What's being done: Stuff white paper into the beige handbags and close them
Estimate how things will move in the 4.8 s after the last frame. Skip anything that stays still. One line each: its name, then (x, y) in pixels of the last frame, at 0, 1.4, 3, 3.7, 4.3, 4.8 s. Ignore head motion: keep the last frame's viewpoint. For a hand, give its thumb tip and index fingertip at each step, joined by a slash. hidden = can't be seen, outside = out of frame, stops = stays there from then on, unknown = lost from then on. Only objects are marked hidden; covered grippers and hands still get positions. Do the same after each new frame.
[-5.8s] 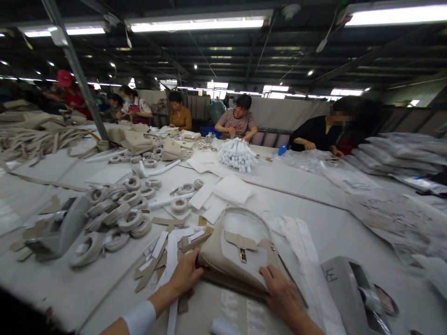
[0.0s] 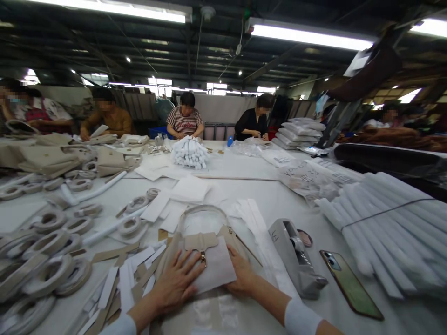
folded white paper pad: hidden outside (228, 280) hidden hidden hidden
left hand: (194, 287)/(205, 265) (185, 280)/(203, 262) (188, 283)/(204, 264) (197, 284)/(211, 263) (193, 276)/(209, 265) (194, 280)/(207, 265)
right hand: (217, 277)/(209, 267) (238, 324)/(230, 303) (218, 290)/(211, 286) (235, 272)/(236, 271) (225, 297)/(214, 267) (230, 268)/(212, 263)

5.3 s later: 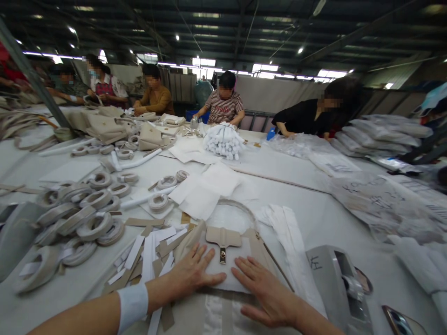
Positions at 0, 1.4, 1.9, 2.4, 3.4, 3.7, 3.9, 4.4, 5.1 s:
beige handbag with gold clasp: (223, 257) hidden hidden (201, 239) (222, 254) (221, 253) (218, 254) (223, 253) (222, 252)
thin white wrapping sheet: (225, 268) hidden hidden hidden (224, 279) (226, 278) (230, 272) (227, 280) (222, 282)
folded white paper pad: hidden hidden hidden hidden (224, 258) (221, 257) (218, 240) (220, 255) (221, 259)

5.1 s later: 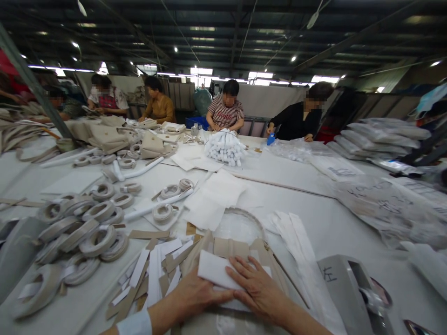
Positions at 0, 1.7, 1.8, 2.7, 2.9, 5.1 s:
beige handbag with gold clasp: (232, 267) hidden hidden (229, 254) (237, 273) (215, 247)
thin white wrapping sheet: (234, 301) hidden hidden hidden (255, 304) hidden
folded white paper pad: (231, 275) hidden hidden (224, 262) (238, 275) (212, 254)

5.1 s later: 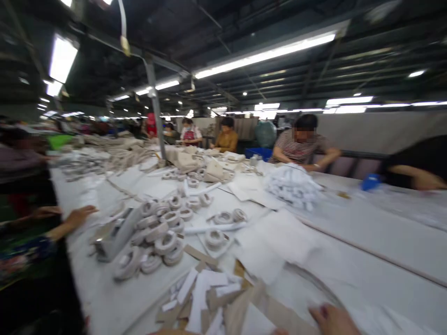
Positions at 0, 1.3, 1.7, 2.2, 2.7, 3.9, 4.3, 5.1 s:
beige handbag with gold clasp: (269, 316) outside outside outside outside outside stops
folded white paper pad: (264, 326) outside outside outside outside outside outside outside
left hand: outside/(268, 322) outside outside outside outside outside outside outside

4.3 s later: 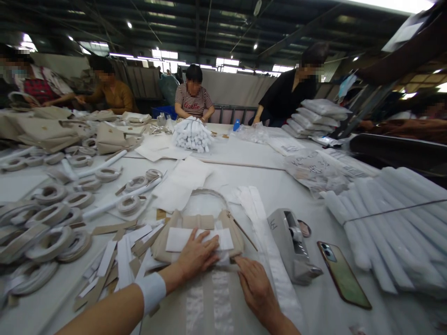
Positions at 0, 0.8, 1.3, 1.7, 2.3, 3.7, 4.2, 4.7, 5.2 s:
translucent white foam strip: (225, 244) (224, 242) (223, 244) (224, 244) (222, 243) (224, 246) (224, 254) (221, 248) (221, 238)
left hand: (218, 257)/(220, 244) (216, 253)/(221, 237) (215, 251)/(221, 237) (218, 257)/(224, 245) (218, 259)/(222, 245) (216, 261)/(222, 248) (215, 269)/(222, 257) (221, 265)/(218, 253) (218, 257)/(221, 252)
right hand: (243, 270)/(234, 255) (229, 258)/(222, 259) (231, 267)/(223, 268) (225, 264)/(220, 260) (231, 263)/(223, 251) (237, 289)/(219, 287) (235, 277)/(218, 273) (226, 245)/(223, 249) (223, 236)/(228, 246)

